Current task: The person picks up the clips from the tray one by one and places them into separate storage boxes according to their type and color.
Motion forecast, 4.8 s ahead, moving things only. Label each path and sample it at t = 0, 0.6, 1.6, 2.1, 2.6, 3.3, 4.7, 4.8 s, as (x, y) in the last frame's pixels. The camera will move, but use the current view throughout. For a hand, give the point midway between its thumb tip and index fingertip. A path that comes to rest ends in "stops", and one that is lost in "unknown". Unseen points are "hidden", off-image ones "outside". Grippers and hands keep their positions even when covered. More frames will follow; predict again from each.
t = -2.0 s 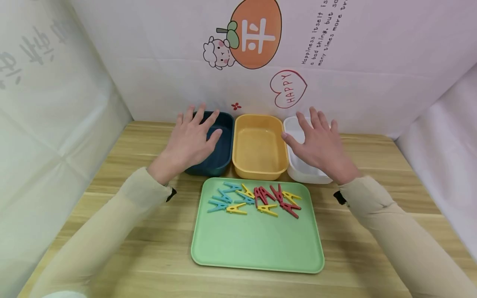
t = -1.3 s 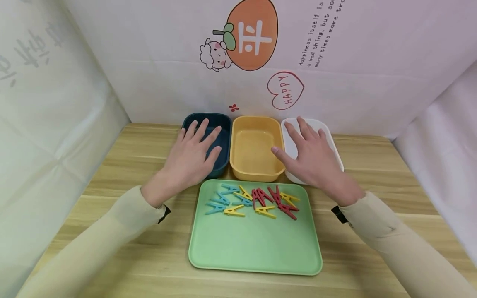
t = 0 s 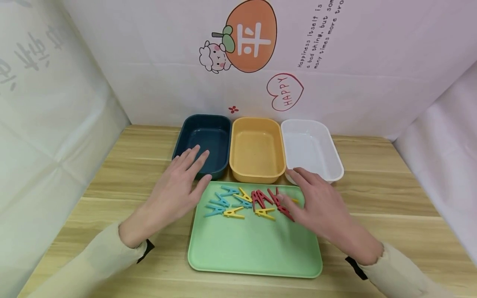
left hand: (214, 165) (195, 173) (188, 185) (169, 166) (176, 166) (185, 165) stops
right hand: (287, 183) (291, 197) (299, 218) stops

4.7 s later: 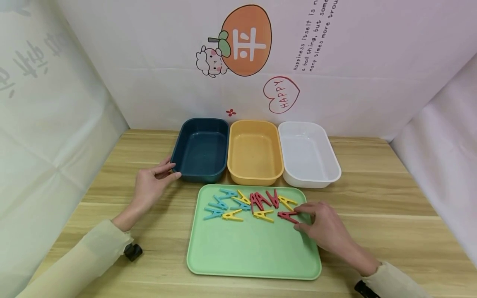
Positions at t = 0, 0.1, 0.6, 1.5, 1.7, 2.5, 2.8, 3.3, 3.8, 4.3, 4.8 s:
red clip: (287, 216) (287, 216) (288, 216) (286, 207) (284, 201) (263, 169) (252, 158) (238, 144) (224, 135) (212, 133) (206, 133)
right hand: (298, 219) (298, 219) (299, 219) (299, 208) (298, 202) (277, 171) (266, 159) (251, 144) (235, 136) (224, 133) (216, 132)

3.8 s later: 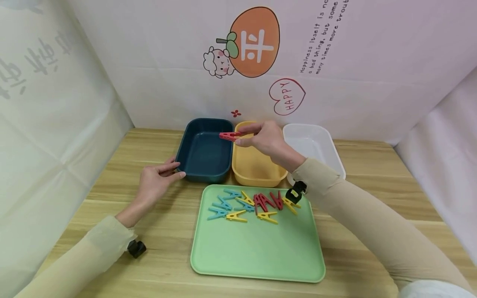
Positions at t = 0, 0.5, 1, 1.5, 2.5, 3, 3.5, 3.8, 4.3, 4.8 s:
red clip: (230, 136) (218, 133) (211, 133) (208, 135) (204, 140) (204, 144) (208, 153) stops
right hand: (241, 136) (230, 133) (222, 133) (217, 135) (213, 138) (212, 140) (219, 137) (230, 143) (259, 173) (277, 188)

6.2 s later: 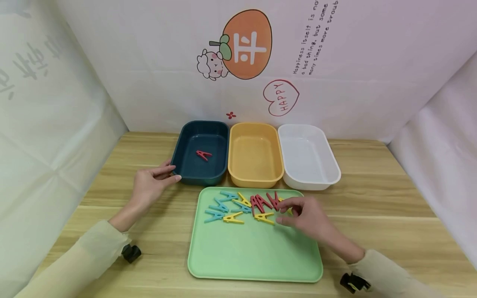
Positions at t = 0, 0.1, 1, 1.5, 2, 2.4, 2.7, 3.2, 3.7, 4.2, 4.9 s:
yellow clip: (264, 218) (264, 218) (266, 219) (270, 220) (271, 220) (273, 219) (274, 219) (276, 219) (278, 219) (281, 209) (281, 181)
right hand: (281, 214) (278, 215) (276, 221) (282, 222) (283, 222) (285, 222) (286, 223) (287, 222) (290, 221) (293, 211) (294, 183)

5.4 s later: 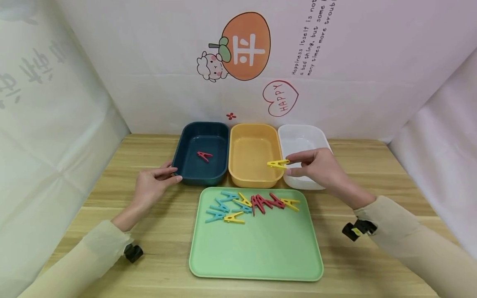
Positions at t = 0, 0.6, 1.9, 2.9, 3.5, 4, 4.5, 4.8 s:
yellow clip: (278, 165) (266, 146) (251, 142) (248, 157) stops
right hand: (290, 166) (278, 146) (261, 142) (260, 143) (269, 158) (277, 183) (276, 202) (275, 210)

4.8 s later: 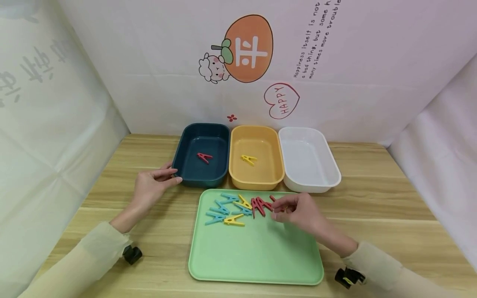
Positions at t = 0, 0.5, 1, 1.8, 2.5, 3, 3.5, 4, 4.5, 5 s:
yellow clip: (233, 220) (233, 220) (233, 220) (236, 220) (244, 223) (245, 222) (245, 224) (247, 225) (251, 227) (256, 227)
right hand: (276, 213) (269, 220) (252, 223) (248, 227) (257, 227) (256, 226) (255, 231) (258, 231) (262, 230) (267, 228)

